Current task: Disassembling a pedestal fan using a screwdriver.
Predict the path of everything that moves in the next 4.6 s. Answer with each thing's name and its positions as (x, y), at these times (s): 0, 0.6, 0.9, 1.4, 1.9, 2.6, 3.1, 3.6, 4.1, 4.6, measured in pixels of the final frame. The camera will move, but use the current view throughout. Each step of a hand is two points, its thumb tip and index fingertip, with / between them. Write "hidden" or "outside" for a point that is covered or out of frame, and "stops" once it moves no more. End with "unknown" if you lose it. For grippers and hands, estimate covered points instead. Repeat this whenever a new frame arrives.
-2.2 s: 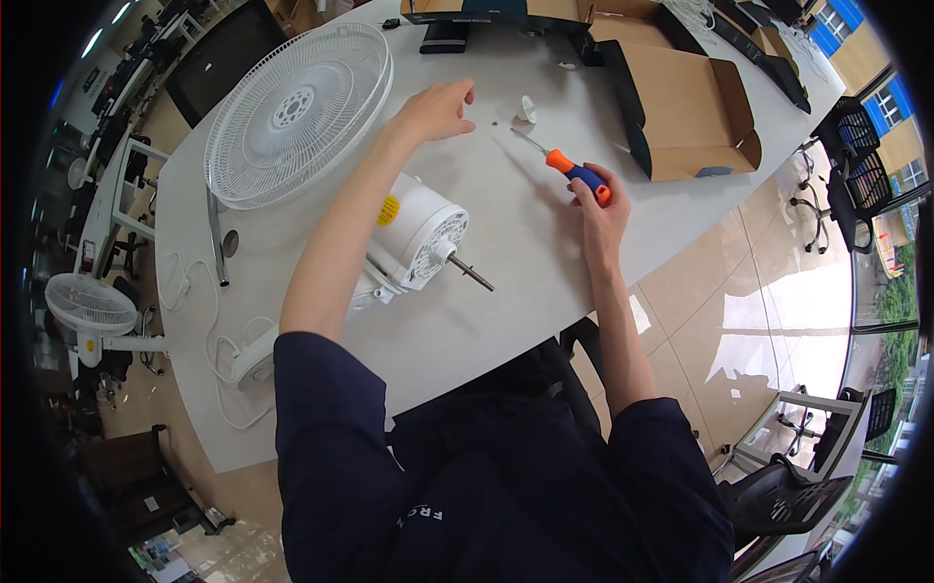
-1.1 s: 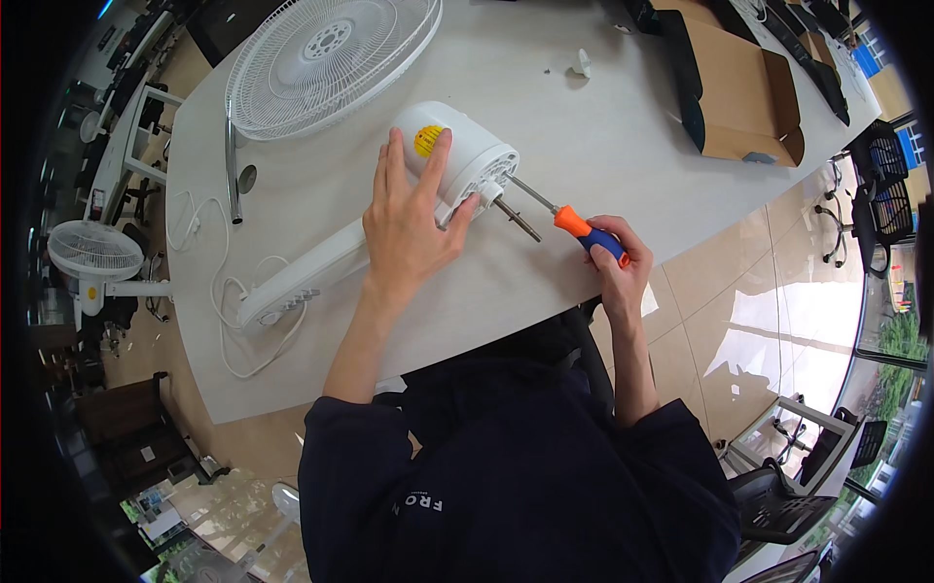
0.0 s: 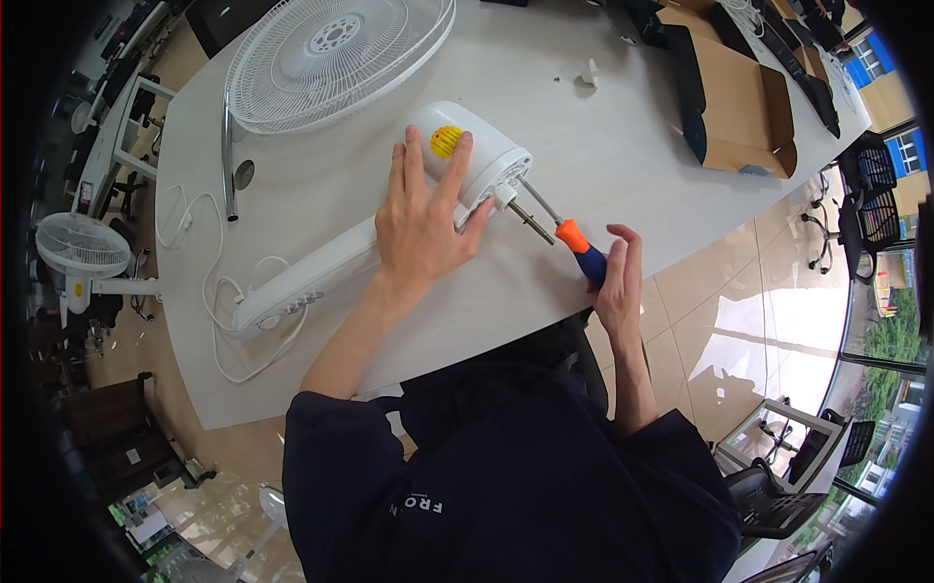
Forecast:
orange and blue screwdriver: (571, 235) (587, 222) (591, 221) (583, 223) (589, 221) stops
right hand: (600, 247)/(611, 234) (636, 241)/(630, 227) (635, 240)/(623, 226) (618, 244)/(619, 229) (631, 242)/(632, 222) (633, 239)/(630, 218) (639, 234)/(623, 219) (630, 236)/(618, 221) (638, 232)/(629, 217) (628, 240)/(621, 222)

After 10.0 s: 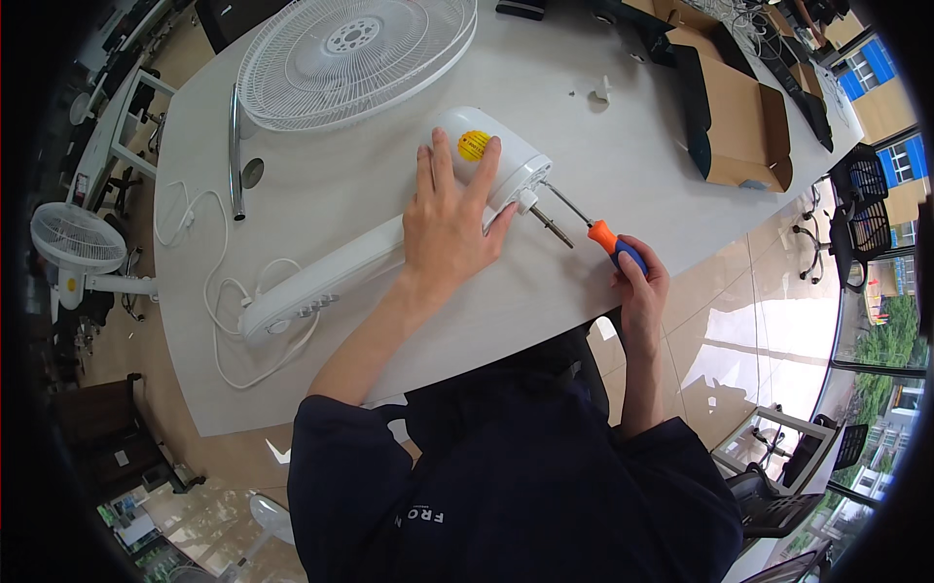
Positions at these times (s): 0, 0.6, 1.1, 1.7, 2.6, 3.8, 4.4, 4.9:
orange and blue screwdriver: (603, 235) (618, 145) (605, 142) (615, 141) (608, 261) (561, 254) stops
small metal screw: (543, 181) (574, 102) (567, 99) stops
right hand: (621, 254)/(618, 238) (633, 161)/(635, 155) (616, 159)/(623, 150) (629, 158)/(631, 156) (627, 294)/(615, 265) (572, 269)/(572, 253) stops

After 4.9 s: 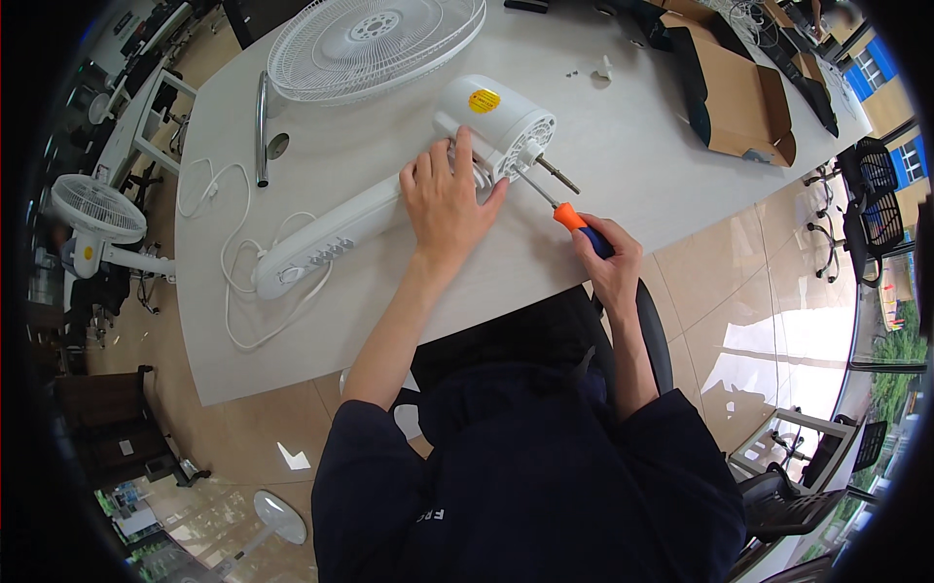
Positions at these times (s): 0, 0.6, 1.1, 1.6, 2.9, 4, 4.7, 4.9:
orange and blue screwdriver: (568, 217) (575, 228) (575, 224) (579, 213) (602, 218) (594, 216) stops
left hand: (499, 183)/(467, 131) (498, 197)/(471, 158) (497, 190)/(471, 151) (500, 187)/(473, 149) (522, 190)/(498, 153) stops
right hand: (577, 235)/(581, 217) (615, 234)/(627, 222) (622, 236)/(625, 227) (619, 232)/(623, 220) (650, 224)/(638, 218) (640, 222)/(633, 213) (633, 227)/(634, 216) (628, 230)/(622, 219)

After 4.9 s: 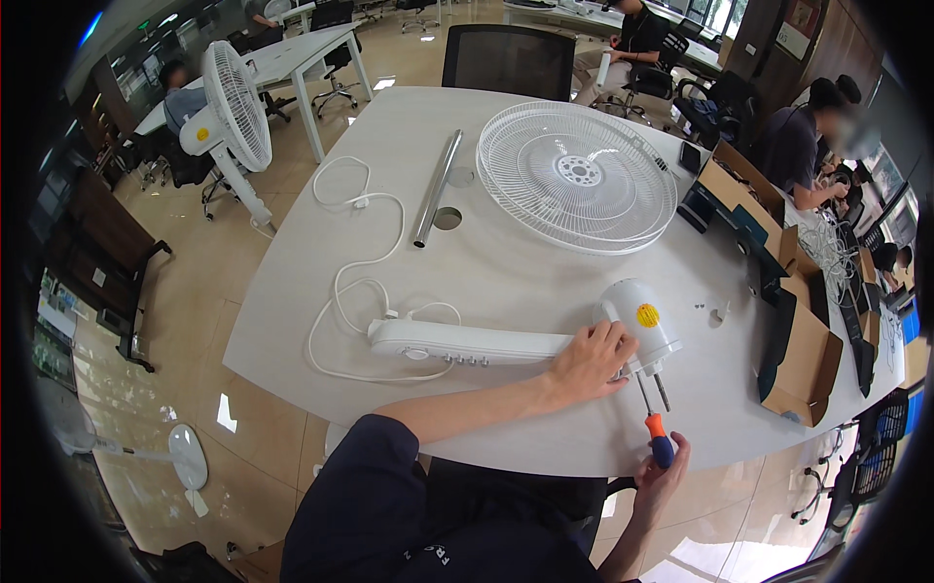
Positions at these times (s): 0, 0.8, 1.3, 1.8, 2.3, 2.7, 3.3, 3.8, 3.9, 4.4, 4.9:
orange and blue screwdriver: (655, 426) (653, 427) (650, 422) (646, 425) (639, 425) (643, 424) (643, 425) (640, 425) (640, 424) (637, 432) (642, 433)
right hand: (678, 445)/(675, 434) (675, 446)/(672, 437) (658, 449)/(671, 436) (663, 445)/(672, 435) (658, 443)/(653, 434) (649, 453)/(654, 439) (654, 444)/(658, 431) (646, 448)/(648, 433) (645, 445)/(655, 431) (641, 447)/(637, 441) (636, 449)/(641, 439)

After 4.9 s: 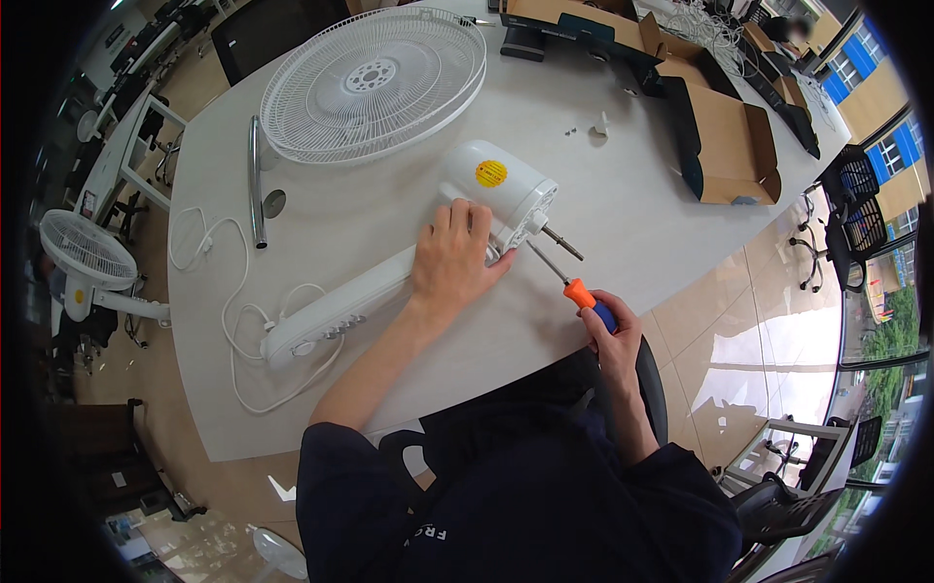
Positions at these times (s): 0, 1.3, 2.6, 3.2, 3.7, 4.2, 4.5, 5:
orange and blue screwdriver: (578, 293) (572, 288) (576, 281) (574, 280) (575, 281) (569, 286) (586, 288) (565, 266)
right hand: (581, 312)/(583, 298) (576, 308)/(582, 293) (610, 301)/(607, 282) (602, 302)/(597, 286) (604, 299)/(593, 283) (591, 313)/(591, 288) (606, 312)/(603, 292) (536, 265)/(533, 269)

